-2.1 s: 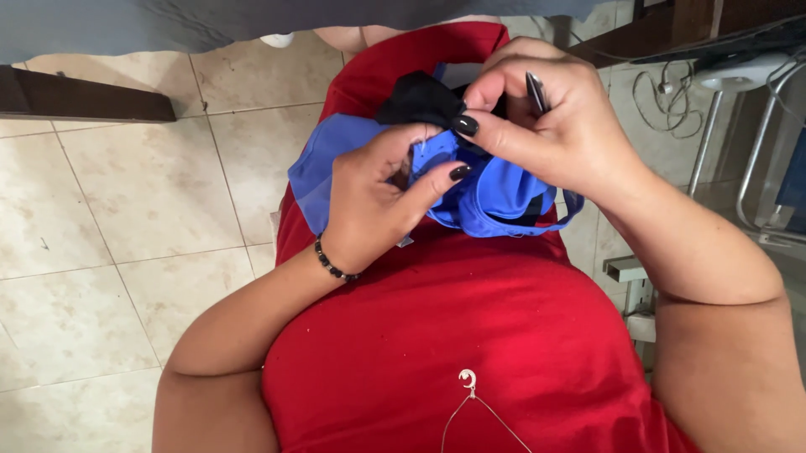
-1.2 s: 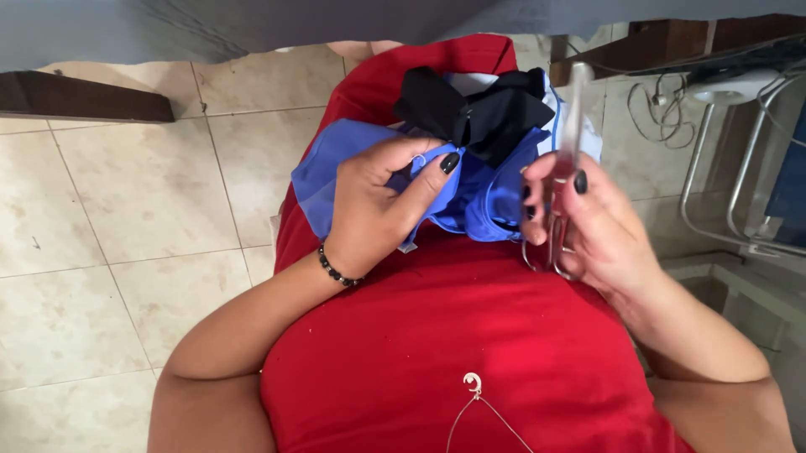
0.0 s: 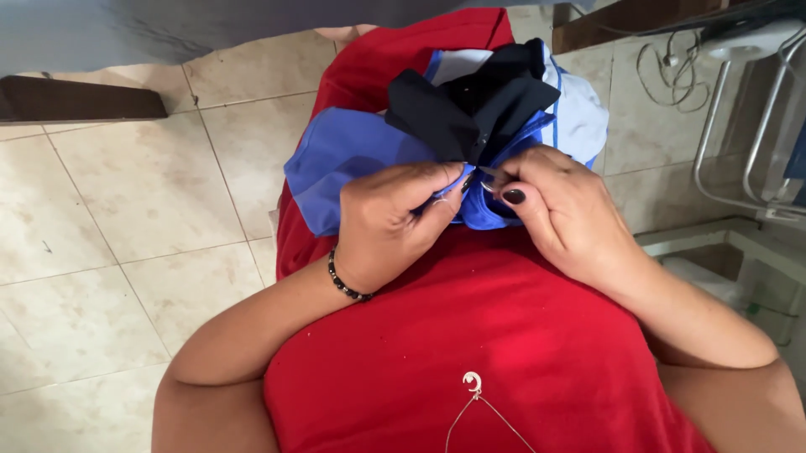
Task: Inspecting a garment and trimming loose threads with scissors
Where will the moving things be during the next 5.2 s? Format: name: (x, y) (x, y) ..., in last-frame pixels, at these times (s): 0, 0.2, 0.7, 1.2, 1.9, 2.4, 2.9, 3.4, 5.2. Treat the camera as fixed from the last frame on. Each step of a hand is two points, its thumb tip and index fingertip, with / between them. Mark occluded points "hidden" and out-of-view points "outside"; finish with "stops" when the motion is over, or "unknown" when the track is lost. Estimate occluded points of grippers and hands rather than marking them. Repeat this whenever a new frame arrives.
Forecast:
blue, black and white garment: (456, 138) (458, 139) (458, 140) (459, 140) (460, 141) (449, 151) (448, 144) (447, 142) (442, 152)
small metal thread scissors: (496, 179) (493, 181) (488, 184) (489, 186) (485, 185) (497, 127) (510, 99) (523, 89) hidden
left hand: (463, 188)/(462, 169) (465, 189)/(465, 173) (462, 188)/(466, 177) (463, 189)/(463, 180) (469, 189)/(471, 183) (434, 172)/(440, 173) (420, 166)/(430, 162) (434, 164)/(420, 137) (427, 165)/(428, 172)
right hand: (512, 190)/(501, 186) (507, 186)/(500, 184) (505, 184)/(504, 200) (505, 187)/(502, 197) (497, 186)/(508, 205) (472, 150)/(430, 122) (466, 111)/(458, 106) (475, 123)/(480, 80) (769, 31)/outside

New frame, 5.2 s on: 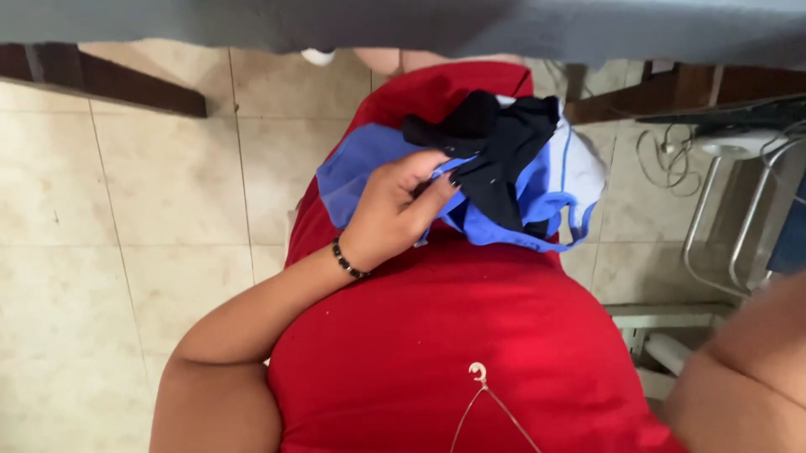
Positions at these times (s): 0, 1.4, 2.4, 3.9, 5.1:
blue, black and white garment: (469, 167) (452, 148) (520, 176) (561, 196) (522, 158)
left hand: (454, 176)/(453, 183) (514, 195)/(556, 151) (514, 169)/(528, 161) (565, 207)/(573, 191) (522, 206)/(540, 185)
right hand: (741, 119)/(749, 78) (612, 199)/(606, 183) (563, 192)/(554, 188) (588, 228)/(583, 225) (549, 234)/(560, 225)

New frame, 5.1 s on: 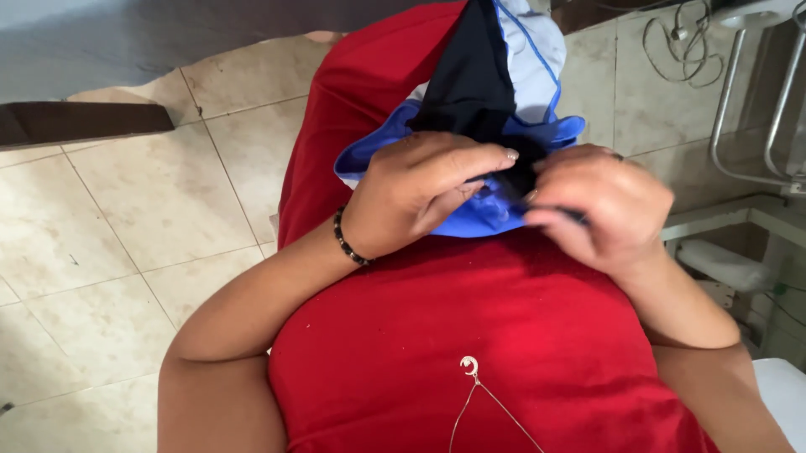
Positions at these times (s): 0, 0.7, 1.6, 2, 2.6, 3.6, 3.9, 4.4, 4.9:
blue, black and white garment: (479, 126) (469, 138) (456, 135) (462, 132) (465, 132) (457, 156) (467, 168) (462, 150) (461, 149)
left hand: (490, 183)/(504, 156) (462, 183)/(455, 151) (447, 180)/(444, 160) (450, 174)/(453, 158) (455, 172)/(462, 158) (397, 153)/(419, 158) (450, 120)/(462, 121) (421, 203)/(429, 215) (427, 202)/(427, 202)
right hand: (528, 207)/(539, 192) (513, 165)/(513, 154) (488, 164)/(517, 162) (492, 169)/(501, 136) (523, 195)/(513, 137) (497, 193)/(500, 178) (491, 229)/(489, 212) (510, 250)/(490, 230) (506, 160)/(531, 144)

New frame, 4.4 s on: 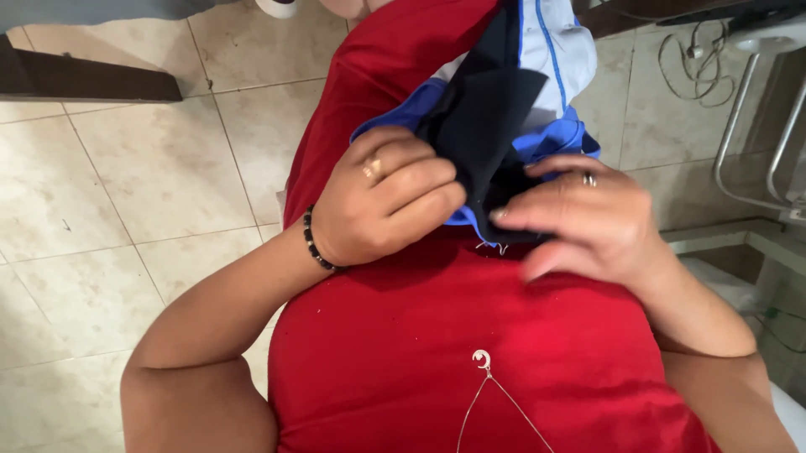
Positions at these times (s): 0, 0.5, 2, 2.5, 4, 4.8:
blue, black and white garment: (491, 126) (489, 126) (500, 115) (526, 97) (506, 105) (494, 150)
left hand: (446, 175)/(451, 190) (450, 176)/(449, 178) (498, 209)/(496, 164) (522, 144)/(527, 136) (530, 200)/(550, 133) (483, 226)/(528, 189)
right hand: (529, 234)/(508, 213) (533, 142)/(560, 127) (524, 176)/(529, 146) (553, 191)/(556, 177) (550, 193)/(556, 178) (544, 231)/(558, 216)

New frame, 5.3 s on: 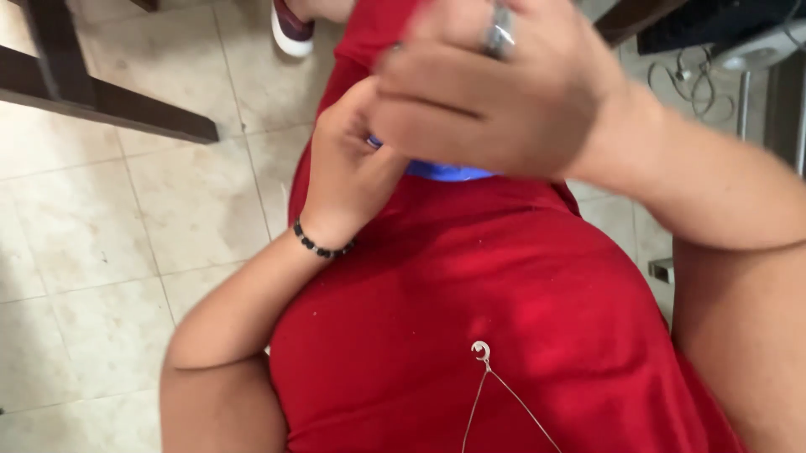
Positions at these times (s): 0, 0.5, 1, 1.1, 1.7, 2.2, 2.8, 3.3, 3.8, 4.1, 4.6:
blue, black and white garment: (443, 170) (477, 62) (479, 90) (473, 88) (472, 98) (447, 75) (448, 88) (457, 76) (467, 79) (459, 81) (451, 88)
small metal thread scissors: hidden hidden hidden hidden hidden hidden hidden (750, 117) (568, 63) (585, 120) (556, 129)
left hand: (424, 126)/(418, 115) (387, 52)/(348, 20) (440, 119)/(419, 75) (427, 103)/(416, 68) (480, 172)/(459, 108) (445, 105)/(442, 91) (467, 130)/(452, 81) (527, 104)/(526, 106) (514, 102)/(505, 91) (517, 97)/(507, 89) (515, 97)/(495, 103)
right hand: (396, 102)/(407, 116) (519, 89)/(558, 119) (475, 155)/(460, 160) (475, 158)/(471, 159) (492, 61)/outside (428, 102)/(415, 101) (503, 69)/(493, 71) (758, 55)/(704, 66) (558, 74)/(567, 61) (596, 116)/(579, 113) (549, 129)/(556, 136)

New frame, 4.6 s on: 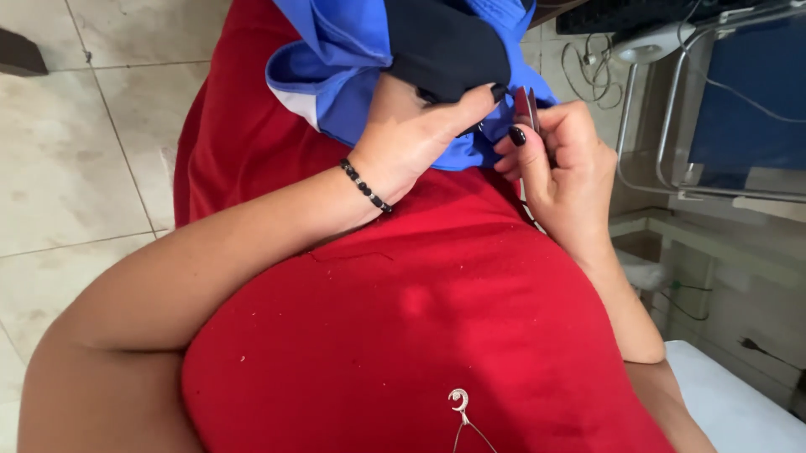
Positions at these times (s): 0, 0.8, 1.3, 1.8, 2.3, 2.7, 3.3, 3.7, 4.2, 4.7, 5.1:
small metal thread scissors: (528, 126) (521, 121) (523, 123) (519, 138) (518, 141) (516, 141) (515, 143) (517, 143) (515, 143) (553, 156) (561, 140)
left hand: (493, 84)/(471, 89) (496, 87)/(475, 102) (503, 89)/(485, 101) (500, 90)/(484, 99) (497, 90)/(472, 106) (499, 94)/(482, 105) (496, 92)/(479, 100) (498, 97)/(480, 103) (498, 98)/(477, 112) (495, 95)/(473, 115) (490, 92)/(478, 98)
right hand: (521, 125)/(527, 134) (518, 121)/(507, 128) (536, 114)/(511, 152) (518, 118)/(503, 138) (514, 126)/(504, 149) (513, 124)/(504, 148) (512, 132)/(502, 155) (515, 126)/(507, 153) (513, 125)/(504, 151) (510, 151)/(515, 158) (531, 95)/(525, 82)

